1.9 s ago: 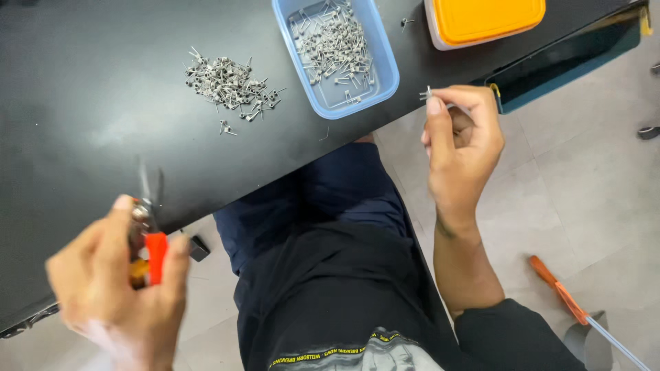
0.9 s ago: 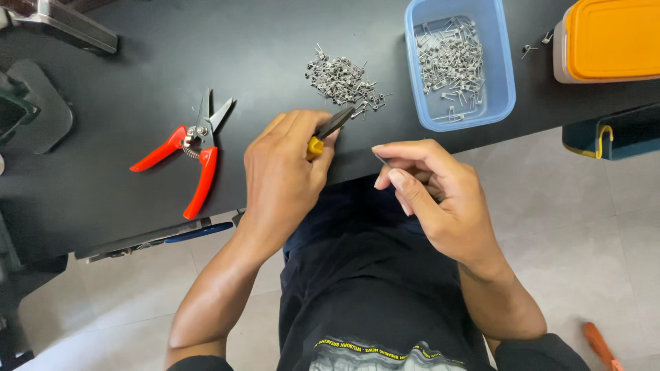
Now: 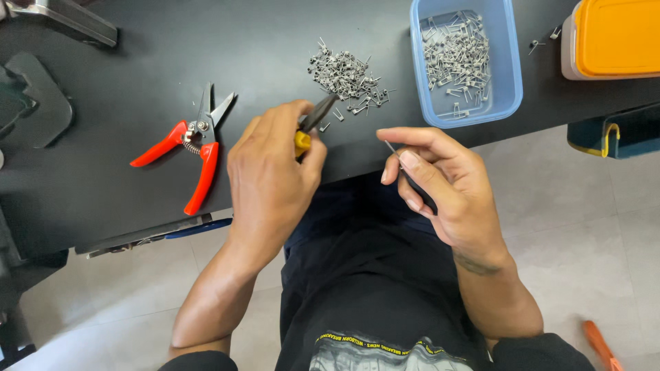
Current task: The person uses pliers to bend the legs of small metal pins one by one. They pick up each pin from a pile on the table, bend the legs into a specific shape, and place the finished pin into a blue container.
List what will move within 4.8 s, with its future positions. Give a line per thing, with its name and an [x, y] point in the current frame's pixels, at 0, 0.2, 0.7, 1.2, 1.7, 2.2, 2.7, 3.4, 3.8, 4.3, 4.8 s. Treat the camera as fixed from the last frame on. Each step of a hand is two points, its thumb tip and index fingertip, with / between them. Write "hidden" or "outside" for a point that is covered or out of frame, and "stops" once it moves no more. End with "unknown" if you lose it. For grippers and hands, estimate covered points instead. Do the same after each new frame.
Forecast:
yellow-handled pliers: [306, 132] [298, 140] [326, 149] [361, 214] [364, 190] [383, 203] [382, 224] [392, 206] [401, 207] [412, 218] [400, 205]
black-handled metal rod tool: [410, 177] [405, 180] [404, 183] [412, 200] [457, 174] [460, 192] [457, 220] [463, 208] [460, 211] [474, 219] [468, 206]
small metal spring pin: [324, 128] [324, 128] [347, 136] [382, 163] [431, 150] [432, 168] [440, 200] [456, 184] [454, 189] [466, 201] [455, 185]
left hand: [306, 138]/[309, 113] [308, 143]/[305, 119] [339, 143]/[331, 138] [360, 180]/[370, 168] [381, 197]/[384, 162] [383, 204]/[402, 160] [383, 215]/[409, 186] [379, 201]/[414, 174] [390, 200]/[425, 174] [400, 208]/[434, 185] [383, 196]/[421, 171]
right hand: [406, 154]/[384, 135] [399, 156]/[375, 140] [395, 161]/[374, 136] [410, 182]/[384, 164] [437, 155]/[442, 145] [443, 175]/[451, 164] [456, 200]/[450, 202] [474, 192]/[474, 185] [471, 194]/[470, 189] [483, 197]/[475, 199] [470, 178]/[476, 181]

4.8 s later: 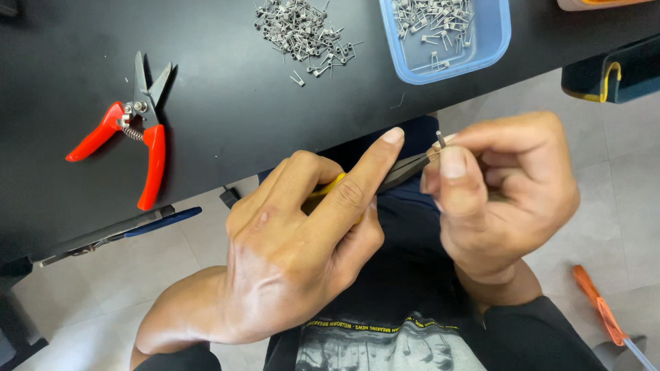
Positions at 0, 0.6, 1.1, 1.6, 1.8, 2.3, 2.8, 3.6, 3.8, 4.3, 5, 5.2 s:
yellow-handled pliers: [369, 183] [314, 162] [311, 126] [341, 161] [343, 157] [367, 178] [355, 195] [371, 182] [373, 193] [363, 180] [295, 108] [327, 78]
black-handled metal rod tool: [450, 177] [470, 134] [385, 145] [409, 151] [437, 150] [444, 169] [438, 191] [434, 180] [441, 187] [437, 171] [471, 118] [440, 132]
small metal spring pin: [436, 151] [454, 117] hidden hidden hidden hidden hidden hidden hidden hidden hidden hidden
small metal spring pin: [298, 79] [298, 79] [336, 102] [377, 128] [403, 118] [416, 140] [419, 164] [426, 153] [433, 164] [426, 149] hidden hidden
left hand: [350, 173]/[390, 140] [318, 148]/[335, 109] [319, 112]/[317, 111] [353, 142]/[348, 125] [347, 158]/[362, 111] [363, 176]/[380, 131] [360, 184]/[383, 149] [363, 175]/[392, 139] [366, 180]/[394, 149] [347, 166]/[384, 137] [302, 105]/[319, 69] [322, 93]/[343, 41]
right hand: [450, 143]/[459, 146] [476, 111]/[478, 124] [376, 127]/[353, 104] [384, 138]/[376, 121] [403, 123]/[415, 116] [425, 148]/[433, 135] [434, 160]/[426, 162] [442, 159]/[440, 153] [444, 158]/[438, 163] [436, 146]/[446, 139] [477, 93]/[479, 63] [440, 109]/[429, 78]

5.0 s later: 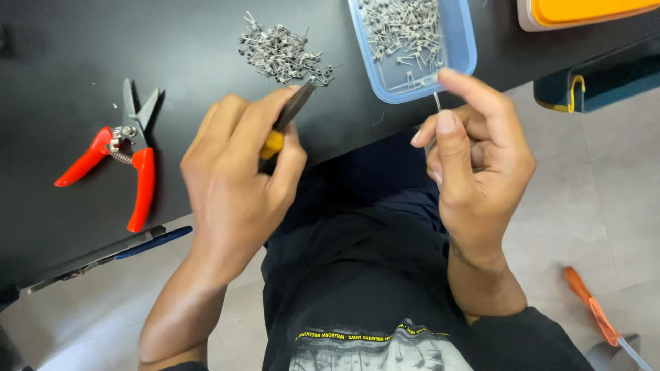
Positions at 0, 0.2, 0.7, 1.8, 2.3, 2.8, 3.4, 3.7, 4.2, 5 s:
yellow-handled pliers: [278, 132] [309, 101] [270, 145] [240, 128] [256, 179] [310, 178] [328, 189] [334, 204] [326, 207] [342, 216]
black-handled metal rod tool: [443, 136] [416, 150] [374, 167] [345, 168] [352, 185] [385, 169] [406, 176] [407, 186] [398, 186] [413, 201]
small metal spring pin: hidden hidden hidden hidden [316, 163] [352, 145] [373, 153] [381, 166] [389, 165] [401, 182]
left hand: [285, 128]/[299, 95] [305, 115]/[322, 66] [277, 145]/[276, 125] [218, 127]/[232, 110] [297, 168]/[306, 165] [309, 178]/[322, 135] [327, 190]/[337, 148] [331, 203]/[339, 166] [327, 200]/[336, 162] [325, 203]/[355, 178]
right hand: [446, 114]/[447, 85] [414, 129]/[402, 100] [367, 147]/[347, 129] [329, 153]/[314, 143] [330, 170]/[324, 152] [359, 148]/[363, 139] [384, 161]/[392, 148] [392, 169]/[399, 156] [407, 179]/[399, 160] [412, 170]/[401, 188]

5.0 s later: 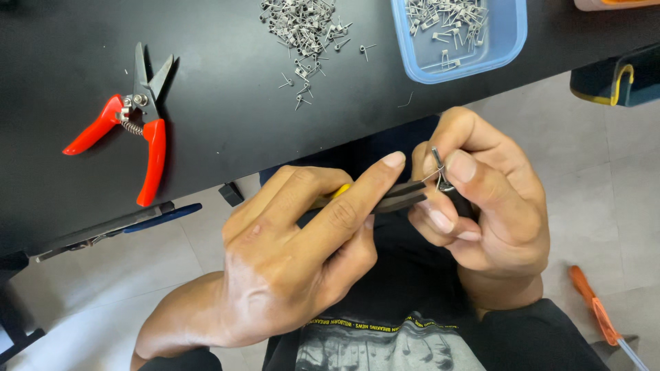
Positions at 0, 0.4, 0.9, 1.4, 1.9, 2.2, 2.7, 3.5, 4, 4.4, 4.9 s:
red-handled snips: [137, 106] [137, 106] [137, 106] [131, 140] [429, 199] [467, 200] [459, 208] [157, 78] stops
yellow-handled pliers: [369, 204] [364, 186] [228, 171] [104, 189] [270, 198] [404, 205] [399, 212] [277, 127] [289, 109] [287, 149] [302, 156]
black-handled metal rod tool: [451, 193] [442, 177] [484, 191] [503, 180] [495, 183] [515, 185] [513, 185] [404, 156] [374, 147] [382, 156] [400, 159]
small metal spring pin: [439, 170] [430, 156] [483, 167] [522, 153] [524, 157] [536, 152] hidden hidden hidden hidden hidden
small metal spring pin: hidden hidden hidden hidden hidden hidden hidden hidden hidden [338, 139] [355, 145]
left hand: [350, 188]/[389, 163] [340, 175]/[382, 145] [260, 150]/[254, 109] [130, 190]/[145, 161] [444, 249]/[427, 173] [473, 249]/[461, 171] [468, 259]/[450, 172] [296, 113]/[276, 108] [302, 95]/[282, 105] [323, 138]/[317, 147] [341, 150]/[337, 136]
right hand: [453, 158]/[437, 177] [440, 151]/[443, 149] [509, 167]/[517, 168] [548, 159]/[530, 166] [549, 153]/[527, 170] [560, 158]/[527, 167] [559, 156]/[524, 168] [396, 140]/[387, 118] [357, 132]/[348, 118] [348, 149]/[359, 139] [361, 151]/[372, 131]

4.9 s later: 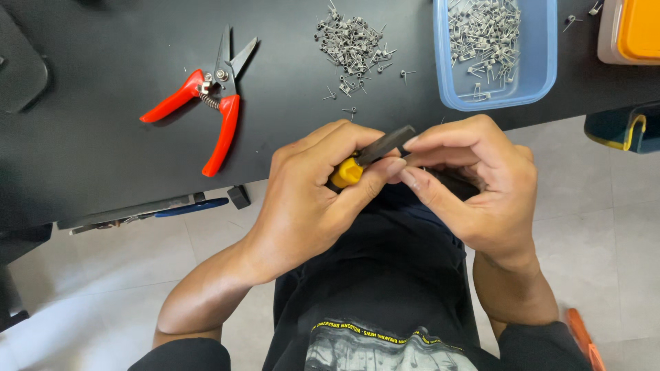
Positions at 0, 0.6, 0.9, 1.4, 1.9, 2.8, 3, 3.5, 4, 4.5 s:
yellow-handled pliers: [357, 164] [384, 181] [397, 197] [388, 205] [410, 194] [411, 188] [412, 194] [334, 121] [383, 169] [398, 201]
black-handled metal rod tool: [441, 177] [478, 174] [480, 187] [475, 208] [478, 192] [489, 186] [485, 187] [506, 148] [426, 175] [448, 189]
small metal spring pin: [403, 160] [445, 147] [455, 160] [459, 181] [472, 166] [480, 163] [478, 164] hidden hidden hidden
small metal spring pin: [352, 111] [352, 111] [352, 111] [352, 111] [352, 111] [352, 111] [352, 111] [375, 125] [401, 140] [414, 141]
left hand: [395, 163]/[390, 150] [385, 180]/[408, 137] [392, 196]/[415, 157] [393, 194]/[422, 164] [399, 187]/[437, 157] [392, 175]/[435, 147] [392, 181]/[432, 150] [343, 117]/[338, 112] [404, 154]/[396, 129] [394, 168]/[422, 147]
right hand: [405, 166]/[418, 149] [452, 154]/[459, 140] [464, 166]/[476, 155] [477, 183]/[468, 179] [490, 174]/[484, 167] [494, 159]/[496, 160] [490, 167]/[494, 162] [514, 120]/[525, 77] [426, 152]/[400, 124] [445, 172]/[425, 131]

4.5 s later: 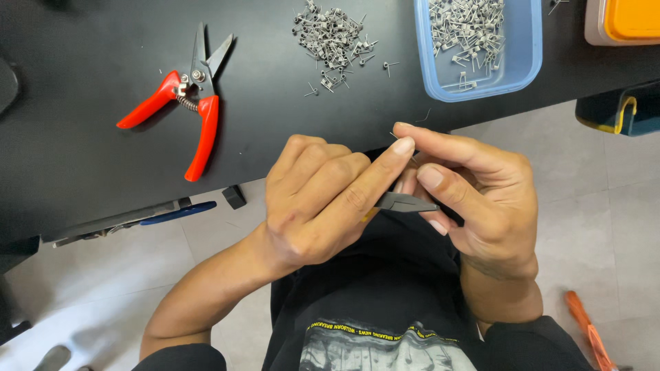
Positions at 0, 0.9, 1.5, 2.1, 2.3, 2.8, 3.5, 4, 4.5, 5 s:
yellow-handled pliers: [379, 204] [301, 96] [325, 161] [362, 189] [368, 198] [363, 206] [391, 200] [386, 194] [365, 176] [379, 83]
black-handled metal rod tool: [433, 188] [452, 175] [412, 179] [447, 179] [454, 186] [443, 203] [451, 200] [457, 189] [477, 175] [472, 149]
small metal spring pin: hidden hidden [372, 162] [411, 153] [424, 159] [425, 175] [440, 172] [447, 166] [465, 154] hidden
small metal spring pin: [387, 66] [387, 66] [387, 66] [387, 66] [387, 66] [387, 66] [387, 66] [387, 66] [387, 66] [408, 93]
left hand: [373, 170]/[402, 147] [317, 98]/[310, 86] [363, 160]/[363, 169] [367, 188]/[381, 144] [372, 197]/[387, 156] [372, 195]/[390, 165] [381, 187]/[410, 160] [369, 181]/[405, 152] [364, 164]/[385, 130] [365, 81]/[378, 74]
right hand: [429, 171]/[408, 128] [443, 146]/[434, 139] [374, 173]/[389, 160] [419, 158]/[428, 147] [434, 166]/[445, 154] [443, 178]/[435, 174] [453, 175]/[451, 175] [459, 160]/[460, 164] [485, 149]/[486, 160] [471, 127]/[459, 108]

